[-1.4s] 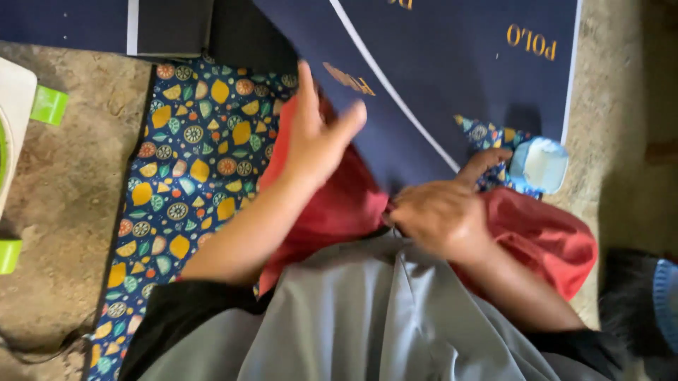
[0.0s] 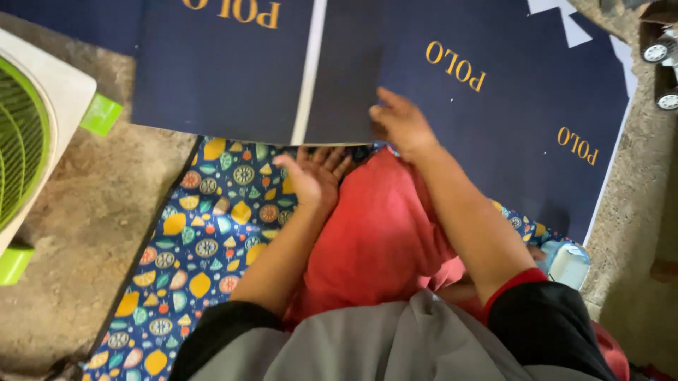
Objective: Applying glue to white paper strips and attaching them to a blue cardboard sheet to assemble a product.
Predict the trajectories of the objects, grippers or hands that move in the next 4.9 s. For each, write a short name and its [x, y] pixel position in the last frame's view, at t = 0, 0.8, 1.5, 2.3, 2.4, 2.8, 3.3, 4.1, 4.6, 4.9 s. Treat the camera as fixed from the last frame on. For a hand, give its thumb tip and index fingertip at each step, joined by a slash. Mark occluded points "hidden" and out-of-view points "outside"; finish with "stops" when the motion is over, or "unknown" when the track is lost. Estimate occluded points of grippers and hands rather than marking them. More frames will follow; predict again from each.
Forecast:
navy POLO cardboard sheet: [403, 72] [396, 73] [442, 110] stops
stack of white paper strips: hidden hidden [462, 205] [462, 205] [462, 205] [465, 208] [466, 212] [522, 230] [607, 254] [615, 271]
left hand: [279, 149]/[312, 143] [283, 90]/[257, 85] [405, 110]/[408, 86] [471, 213]/[470, 210] [465, 218]/[470, 208] [460, 222]/[464, 208] [458, 217]/[462, 211] [510, 208]/[511, 207] [574, 234]/[566, 212] [577, 251]/[581, 217]
right hand: [372, 113]/[380, 95] [390, 118]/[386, 111] [491, 237]/[487, 222] [530, 251]/[522, 239] [534, 247]/[526, 231] [531, 247]/[526, 229] [527, 247]/[523, 240] [531, 244]/[529, 235] [559, 250]/[587, 237] [567, 263]/[593, 246]

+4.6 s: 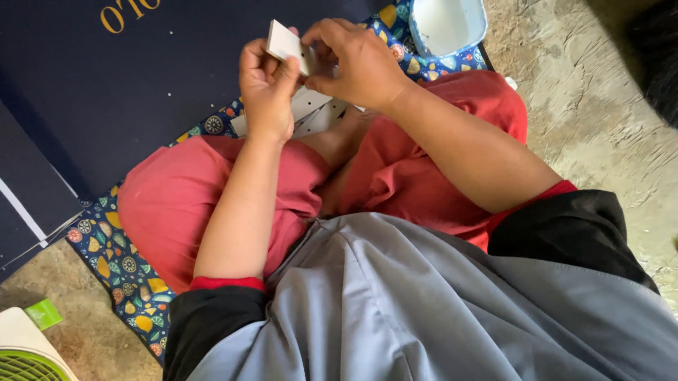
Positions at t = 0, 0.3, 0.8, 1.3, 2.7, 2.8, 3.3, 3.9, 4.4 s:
stack of white paper strips: [302, 59] [309, 76] [309, 77] [310, 81] stops
left hand: [294, 61]/[274, 45] [300, 79]/[283, 34] [303, 78]/[283, 35] [307, 82]/[287, 40] [305, 72]/[284, 36] [304, 73]/[283, 36] [304, 78]/[285, 36] [305, 81]/[286, 37] [309, 84]/[288, 37]
right hand: [312, 85]/[306, 48] [310, 100]/[305, 56] [313, 100]/[304, 55] [318, 100]/[303, 63] stops

